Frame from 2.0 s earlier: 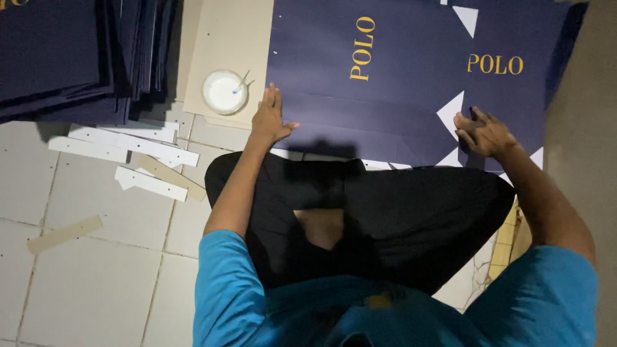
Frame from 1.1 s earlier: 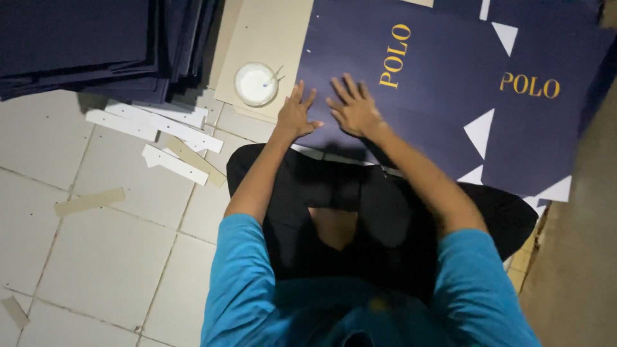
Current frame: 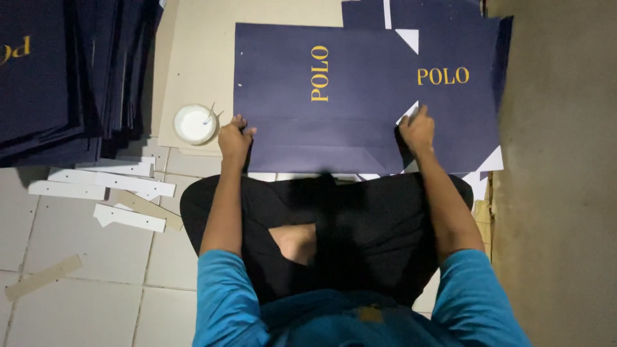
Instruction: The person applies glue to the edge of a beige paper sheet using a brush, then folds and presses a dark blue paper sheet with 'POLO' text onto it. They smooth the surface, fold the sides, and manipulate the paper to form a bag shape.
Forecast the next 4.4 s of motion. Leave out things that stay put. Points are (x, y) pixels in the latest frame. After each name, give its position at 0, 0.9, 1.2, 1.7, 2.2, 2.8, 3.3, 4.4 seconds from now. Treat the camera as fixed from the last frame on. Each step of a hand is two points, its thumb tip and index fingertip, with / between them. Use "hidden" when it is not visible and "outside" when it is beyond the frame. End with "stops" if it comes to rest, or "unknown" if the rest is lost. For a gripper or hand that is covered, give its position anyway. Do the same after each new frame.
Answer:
navy POLO paper bag: (326, 99) (424, 36) (363, 51) (279, 87) (295, 71) (354, 86) (352, 87) (341, 60)
left hand: (255, 129)/(246, 121) (246, 113)/(236, 111) (205, 112)/(248, 101) (282, 146)/(272, 126) (304, 161)/(305, 137) (261, 115)/(242, 101) (258, 110)/(250, 109) (234, 115)/(227, 104)
right hand: (405, 117)/(422, 108) (459, 97)/(461, 96) (400, 116)/(397, 121) (394, 137)/(396, 134) (369, 118)/(381, 116) (431, 115)/(446, 109) (451, 97)/(446, 98) (445, 100)/(462, 92)

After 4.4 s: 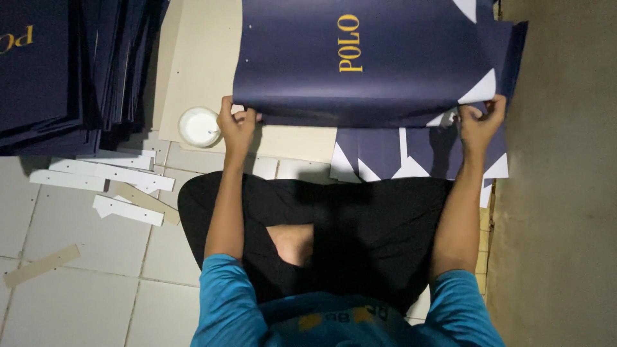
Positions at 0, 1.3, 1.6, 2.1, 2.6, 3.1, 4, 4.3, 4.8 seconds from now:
navy POLO paper bag: (362, 60) (359, 76) stops
left hand: (250, 112)/(243, 101) (299, 128)/(291, 117) (320, 144)/(332, 136) (321, 151)/(333, 143) (324, 152)/(330, 143) (325, 153)/(330, 144) (290, 128)/(291, 120) (265, 112)/(257, 99) (267, 116)/(261, 106)
right hand: (465, 104)/(484, 98) (349, 142)/(342, 128) (347, 142)/(342, 131) (349, 151)/(342, 145) (401, 158)/(393, 155) (452, 166)/(438, 159) (339, 146)/(325, 141) (331, 145)/(323, 141) (284, 137)/(269, 124)

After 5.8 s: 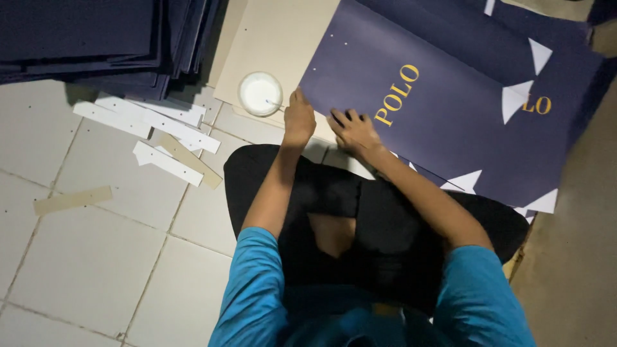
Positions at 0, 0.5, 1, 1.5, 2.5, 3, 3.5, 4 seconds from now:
navy POLO paper bag: (418, 85) (420, 86) (423, 83) (405, 78) (444, 11) outside (422, 49) (422, 57)
left hand: (309, 112)/(304, 97) (324, 122)/(305, 97) (368, 152)/(375, 128) (369, 153)/(381, 135) (394, 111)/(410, 106) (387, 113)/(401, 105) (373, 107)/(376, 88) (376, 103)/(375, 101)
right hand: (338, 136)/(328, 120) (435, 183)/(422, 175) (437, 160)/(438, 141) (389, 85)/(390, 69) outside (498, 25)/(494, 31) (417, 102)/(417, 103) (401, 103)/(400, 106)

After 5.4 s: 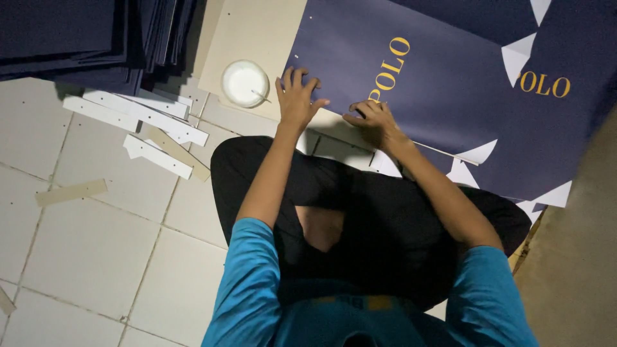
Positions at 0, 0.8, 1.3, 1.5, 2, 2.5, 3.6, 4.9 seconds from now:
navy POLO paper bag: (410, 63) (409, 62) (429, 58) (433, 60) (429, 59) (425, 51) (423, 40) (432, 42)
left hand: (326, 102)/(316, 88) (297, 90)/(299, 83) (308, 94)/(318, 84) (327, 105)/(329, 83) (324, 94)/(326, 92) (331, 86)/(317, 66) (333, 84)/(333, 85) (349, 91)/(332, 84)
right hand: (358, 114)/(347, 117) (338, 118)/(330, 114) (329, 109)/(329, 105) (335, 105)/(336, 100) (337, 102)/(338, 100) (349, 91)/(354, 90) (361, 90)/(360, 80) (362, 95)/(361, 92)

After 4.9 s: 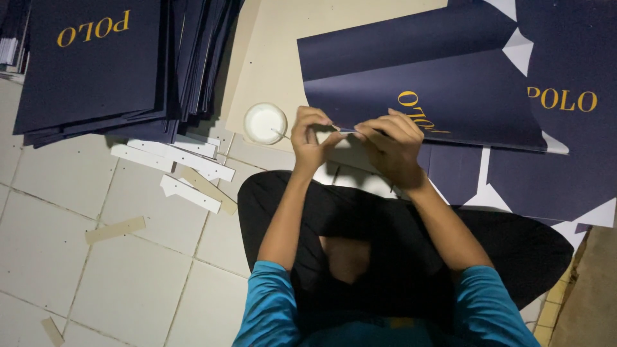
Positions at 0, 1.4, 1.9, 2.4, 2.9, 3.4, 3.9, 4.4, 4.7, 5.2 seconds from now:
navy POLO paper bag: (416, 82) (400, 79) (401, 79) (382, 81) (395, 82) (407, 96) (390, 98) (391, 100) (395, 100) (402, 104)
left hand: (345, 129)/(329, 124) (329, 129)/(339, 127) (342, 129)/(347, 125) (290, 109)/(298, 106) (272, 111)/(280, 105) (312, 112)/(306, 101) (402, 139)/(400, 136) (409, 147)/(409, 141) (424, 149)/(421, 147) (408, 145)/(411, 149)
right hand: (356, 132)/(356, 130) (366, 127)/(367, 127) (357, 134)/(361, 132) (400, 121)/(409, 98) (474, 126)/(480, 119) (451, 130)/(455, 132) (435, 144)/(439, 136) (438, 145)/(438, 141) (432, 152)/(433, 145) (500, 163)/(510, 154)

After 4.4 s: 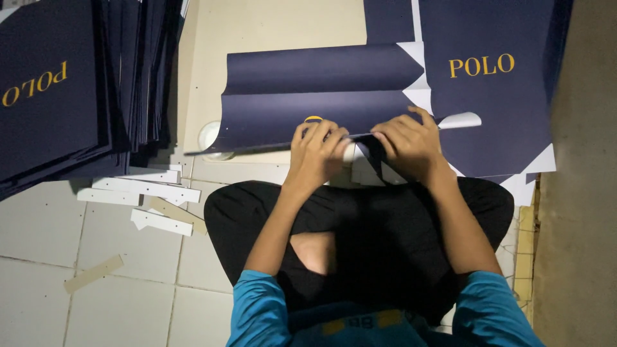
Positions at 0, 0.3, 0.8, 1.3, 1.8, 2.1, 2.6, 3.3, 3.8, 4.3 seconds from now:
navy POLO paper bag: (322, 101) (322, 100) (327, 102) (330, 104) (335, 99) (389, 74) (372, 58) (351, 60) (345, 59) (400, 34)
left hand: (347, 140)/(346, 134) (357, 139)/(356, 137) (340, 138)/(346, 141) (341, 141)/(344, 141) (356, 130)/(357, 133) (406, 107)/(401, 114) (326, 105)/(323, 92) (334, 127)/(328, 125) (288, 129)/(288, 129) (350, 89)/(344, 83)
right hand: (373, 133)/(374, 130) (366, 140)/(367, 134) (424, 138)/(430, 128) (427, 140)/(430, 138) (426, 144)/(427, 126) (471, 146)/(464, 142) (384, 135)/(387, 137) (346, 151)/(337, 143) (420, 84)/(441, 62) (462, 93)/(456, 96)

